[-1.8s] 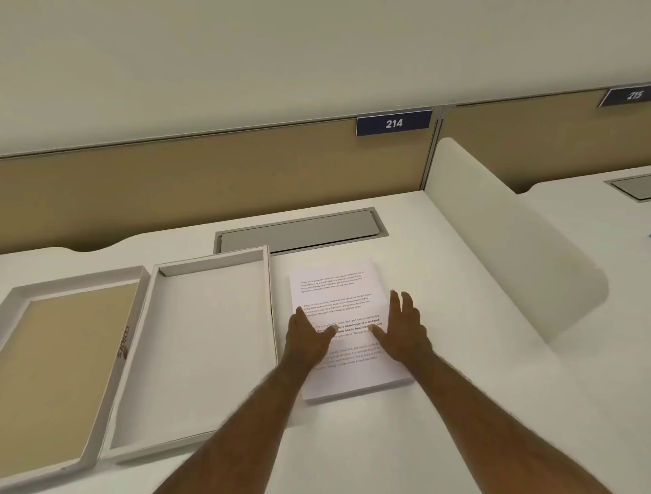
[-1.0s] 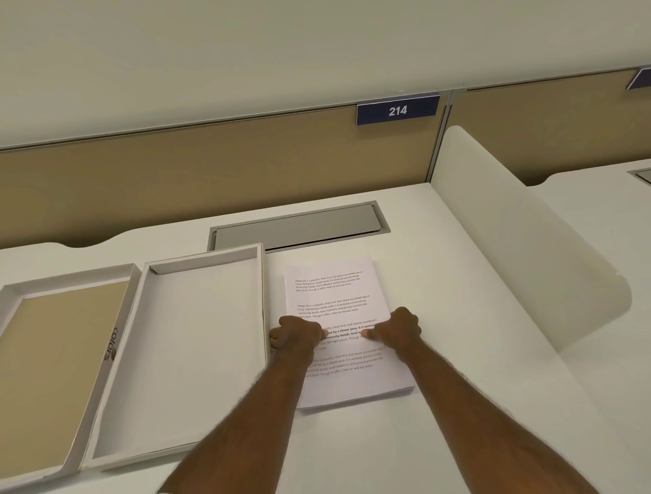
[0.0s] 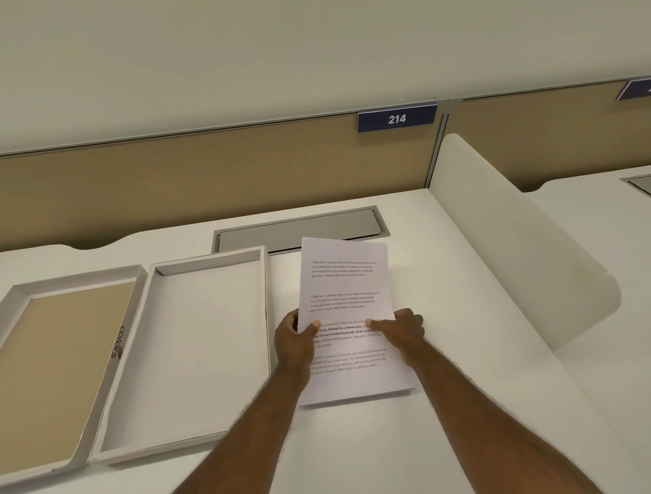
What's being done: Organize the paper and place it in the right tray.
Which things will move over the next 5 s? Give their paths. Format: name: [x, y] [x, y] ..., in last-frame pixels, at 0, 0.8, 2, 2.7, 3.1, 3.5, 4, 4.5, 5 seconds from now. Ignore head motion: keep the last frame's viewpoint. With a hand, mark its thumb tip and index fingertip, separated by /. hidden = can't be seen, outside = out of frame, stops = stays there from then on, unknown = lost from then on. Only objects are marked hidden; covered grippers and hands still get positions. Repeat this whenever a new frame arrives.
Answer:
stack of printed white paper: [349, 319] [357, 310] [305, 296] [192, 333] [197, 331] [200, 334] [199, 336] [196, 338] [198, 341]
left hand: [319, 325]/[313, 313] [331, 299]/[306, 277] [259, 291]/[250, 290] [151, 329]/[140, 339] [160, 326]/[152, 331] [163, 334]/[154, 333] [165, 352]/[148, 330] [164, 350]/[151, 330] [138, 345]/[121, 319]
right hand: [363, 320]/[392, 317] [383, 304]/[404, 286] [349, 282]/[352, 276] [230, 312]/[244, 311] [230, 315]/[246, 313] [235, 318]/[251, 317] [238, 335]/[250, 322] [230, 338]/[244, 323] [186, 325]/[205, 295]

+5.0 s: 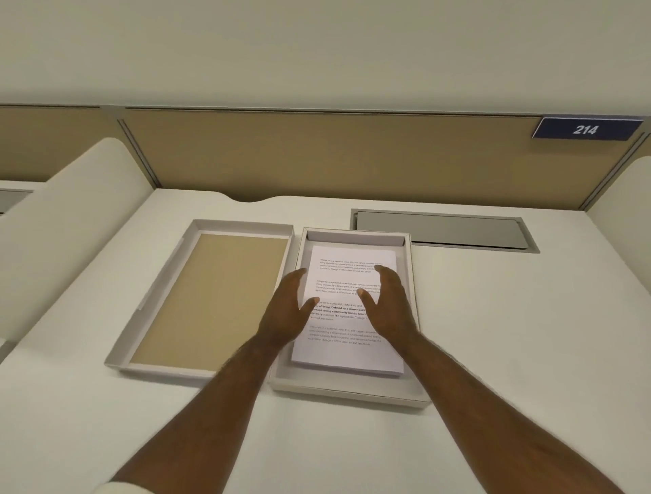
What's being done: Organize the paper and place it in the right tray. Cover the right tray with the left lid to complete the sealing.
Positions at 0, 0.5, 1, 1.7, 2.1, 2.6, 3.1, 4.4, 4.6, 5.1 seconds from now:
green and white box lid with brown inside: [216, 296] [216, 296] [214, 300] [204, 247] [234, 190] [290, 148] [333, 172] [353, 255] [354, 265] [354, 283]
left hand: [318, 297]/[302, 270] [228, 297]/[220, 276] [160, 307]/[144, 289] [130, 267]/[129, 250] [164, 232]/[188, 209] [291, 218]/[277, 194] [360, 291]/[316, 223] [283, 275]/[283, 276] [285, 280]/[284, 282] [283, 300]/[281, 290]
right hand: [361, 291]/[376, 268] [286, 289]/[299, 266] [257, 306]/[269, 282] [278, 269]/[278, 240] [323, 196]/[324, 168] [245, 188]/[276, 156] [349, 197]/[375, 182] [412, 276]/[429, 257] [412, 284]/[427, 265] [409, 310]/[424, 291]

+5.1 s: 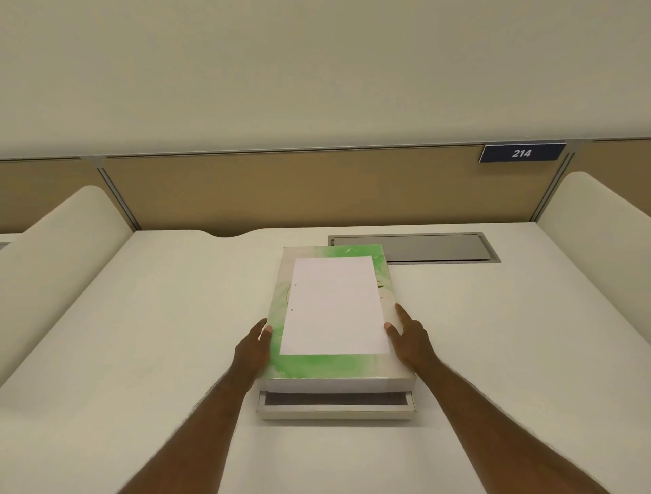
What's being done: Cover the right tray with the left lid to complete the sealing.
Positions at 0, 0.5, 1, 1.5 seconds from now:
green and white box lid with brown inside: [335, 305] [334, 320] stops
left hand: [267, 327]/[265, 318] [262, 349]/[267, 330] [288, 352]/[275, 329] [293, 331]/[283, 309]
right hand: [388, 324]/[400, 306] [390, 342]/[403, 320] [372, 343]/[382, 318] [368, 327]/[385, 310]

